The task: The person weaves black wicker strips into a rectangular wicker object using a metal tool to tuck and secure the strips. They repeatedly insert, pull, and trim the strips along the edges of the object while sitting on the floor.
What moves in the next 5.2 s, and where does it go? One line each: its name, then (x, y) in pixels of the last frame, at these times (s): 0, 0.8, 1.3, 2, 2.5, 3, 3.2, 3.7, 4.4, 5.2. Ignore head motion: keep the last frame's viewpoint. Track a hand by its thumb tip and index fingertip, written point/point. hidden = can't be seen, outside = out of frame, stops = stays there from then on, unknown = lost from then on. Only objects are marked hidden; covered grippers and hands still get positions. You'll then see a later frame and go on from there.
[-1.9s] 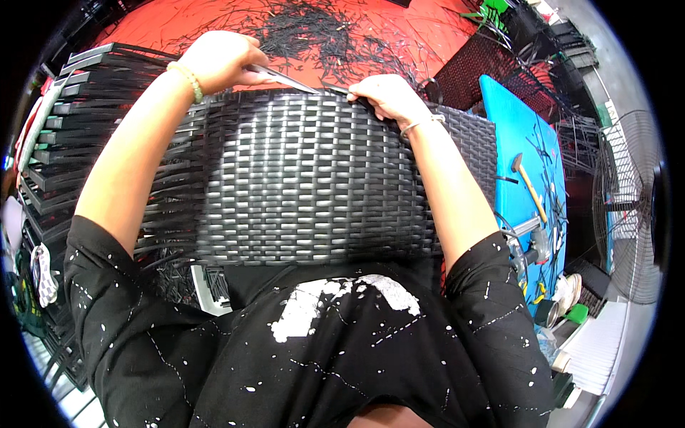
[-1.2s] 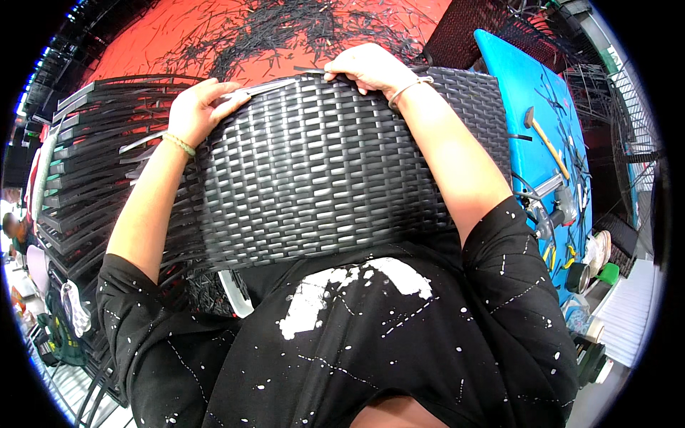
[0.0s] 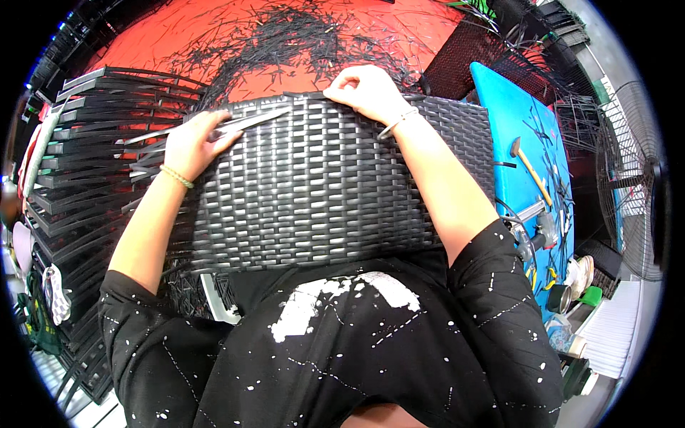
flat metal weaving tool: (236, 125) (200, 62) (190, 58) (223, 104) (224, 118) (227, 118) (227, 117) (159, 95) (257, 85) (258, 72)
black wicker strip: (315, 95) (261, 91) (224, 79) (298, 96) (291, 99) (294, 98) (283, 100) (264, 100) (273, 99) (285, 95)
left hand: (236, 134)/(226, 116) (212, 80)/(202, 91) (208, 68)/(199, 79) (221, 108)/(212, 95) (228, 122)/(222, 114) (226, 124)/(221, 115) (226, 125)/(221, 114) (190, 104)/(190, 104) (262, 98)/(249, 106) (257, 86)/(247, 97)
right hand: (324, 95)/(333, 96) (322, 100)/(328, 83) (240, 85)/(241, 93) (312, 94)/(318, 107) (301, 99)/(313, 109) (305, 93)/(312, 107) (292, 96)/(302, 109) (278, 96)/(290, 104) (283, 105)/(295, 95) (305, 83)/(309, 69)

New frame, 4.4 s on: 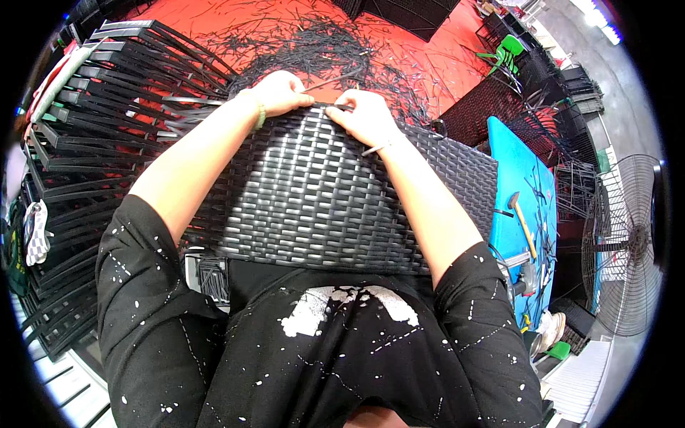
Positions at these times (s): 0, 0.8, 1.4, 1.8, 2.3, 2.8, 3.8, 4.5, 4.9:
flat metal weaving tool: (310, 88) (316, 76) (246, 39) (245, 102) (251, 88) (246, 99) (249, 109) (229, 91) (249, 99)
black wicker strip: (321, 105) (334, 106) (275, 60) (315, 98) (308, 103) (310, 103) (306, 103) (308, 103) (312, 104)
left hand: (311, 101)/(296, 104) (311, 88)/(298, 95) (263, 45)/(266, 48) (240, 106)/(225, 97) (244, 93)/(233, 79) (245, 104)/(238, 89) (246, 114)/(240, 95) (216, 98)/(212, 100) (240, 107)/(233, 113)
right hand: (331, 113)/(342, 108) (359, 100)/(365, 89) (290, 71)/(286, 78) (327, 101)/(329, 114) (321, 107)/(322, 115) (323, 105)/(325, 116) (316, 101)/(327, 103) (306, 106)/(312, 102) (325, 104)/(331, 107)

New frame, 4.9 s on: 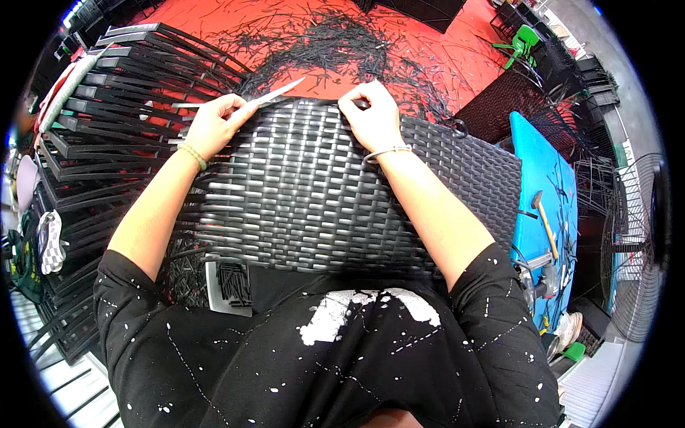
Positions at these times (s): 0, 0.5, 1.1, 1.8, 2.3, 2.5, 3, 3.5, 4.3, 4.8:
flat metal weaving tool: (262, 100) (264, 105) (263, 94) (262, 106) (262, 109) (264, 109) (259, 112) (281, 84) (195, 50) (228, 99)
black wicker strip: (330, 103) (323, 104) (335, 100) (332, 103) (329, 104) (326, 103) (320, 103) (301, 100) (243, 88) (274, 78)
left hand: (253, 108)/(246, 114) (253, 115)/(243, 117) (253, 100)/(241, 85) (258, 113)/(249, 101) (257, 117)/(249, 106) (259, 118)/(250, 106) (260, 127)/(248, 107) (283, 99)/(259, 105) (198, 67)/(191, 84) (220, 100)/(205, 102)
right hand: (344, 103)/(350, 106) (344, 106)/(354, 112) (351, 103)/(359, 107) (349, 103)/(358, 107) (344, 101)/(357, 104) (341, 101)/(352, 104) (325, 103)/(332, 107) (317, 105)/(322, 103) (280, 106)/(284, 90) (294, 89)/(299, 94)

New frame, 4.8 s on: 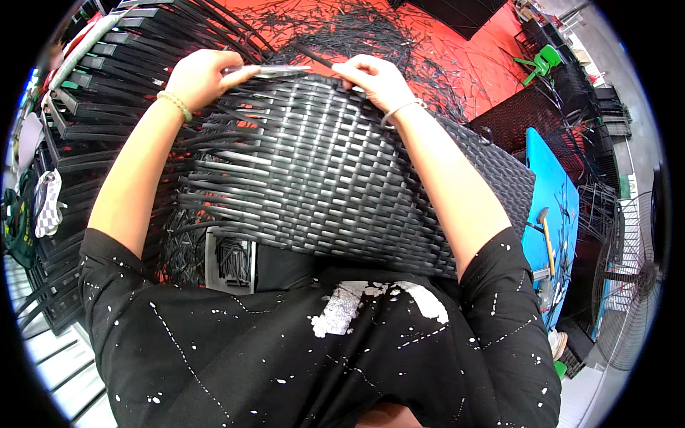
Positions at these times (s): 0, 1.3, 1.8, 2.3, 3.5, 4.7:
flat metal weaving tool: (262, 70) (268, 77) (274, 77) (274, 83) (304, 57) (226, 72)
black wicker strip: (315, 57) (326, 67) (327, 67) (332, 82) (312, 76) (273, 69)
left hand: (255, 69)/(237, 70) (265, 80)/(247, 76) (273, 78)/(257, 75) (269, 85)/(261, 84) (305, 71)/(280, 77) (219, 73)/(206, 68)
right hand: (334, 71)/(337, 76) (338, 69)/(338, 75) (339, 70)/(339, 76) (340, 79)/(348, 87) (318, 84)/(329, 79) (287, 75)/(296, 74)

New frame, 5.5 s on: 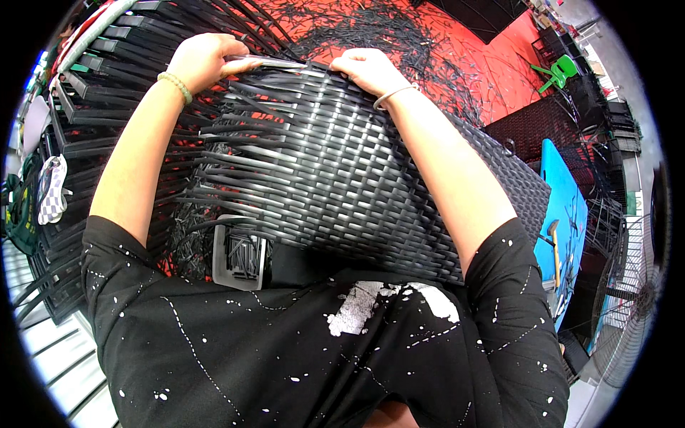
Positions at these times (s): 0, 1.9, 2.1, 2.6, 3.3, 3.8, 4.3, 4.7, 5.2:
black woven wicker frame: (372, 171) (385, 190) (388, 191) (392, 186) (400, 188) (400, 187) (393, 189) (397, 189) (391, 196)
flat metal weaving tool: (259, 61) (292, 38) (289, 26) (286, 31) (286, 32) (286, 33) (276, 31) (280, 31) (204, 23)
left hand: (253, 63)/(241, 52) (294, 57)/(273, 69) (290, 52)/(275, 62) (287, 55)/(273, 68) (288, 56)/(276, 68) (287, 58)/(274, 70) (275, 56)/(262, 68) (278, 57)/(264, 69) (225, 45)/(219, 56)
right hand: (329, 65)/(337, 75) (363, 122)/(395, 82) (364, 120)/(396, 82) (496, 125)/(499, 118) (516, 153)/(527, 156) (527, 162)/(528, 141) (522, 170)/(521, 162) (525, 146)/(524, 161) (520, 149)/(519, 160)

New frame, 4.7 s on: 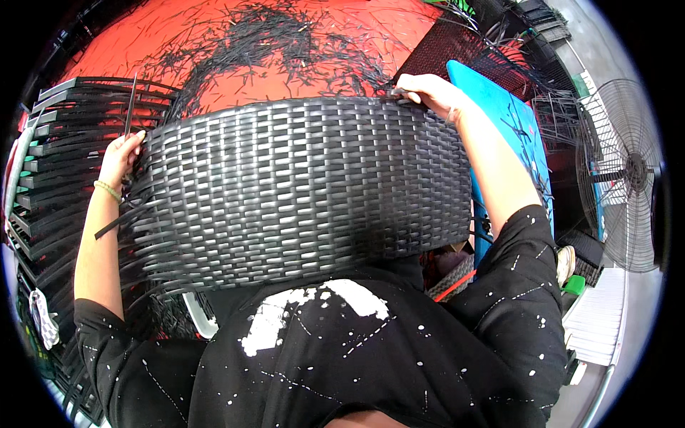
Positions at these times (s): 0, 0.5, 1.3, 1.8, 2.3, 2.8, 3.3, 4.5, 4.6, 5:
black woven wicker frame: (305, 187) (310, 192) (294, 193) (311, 208) (323, 189) (324, 172) (307, 182) (304, 145) (302, 157) (289, 184)
flat metal weaving tool: (131, 111) (78, 138) (114, 105) (217, 217) (162, 229) (150, 216) (104, 134) (144, 152) (163, 171) (160, 209)
left hand: (139, 133)/(133, 150) (101, 145)/(101, 156) (118, 139)/(120, 147) (208, 232)/(203, 233) (157, 239)/(159, 246) (158, 241)/(164, 245) (114, 152)/(120, 159) (160, 143)/(165, 144) (174, 164)/(179, 165) (170, 209)/(178, 209)
right hand: (402, 83)/(410, 98) (407, 88)/(416, 98) (329, 159)/(325, 111) (433, 130)/(447, 101) (482, 185)/(492, 169) (488, 207)/(483, 202) (472, 117)/(466, 126) (453, 90)/(444, 102) (435, 113)/(428, 126) (407, 177)/(409, 184)

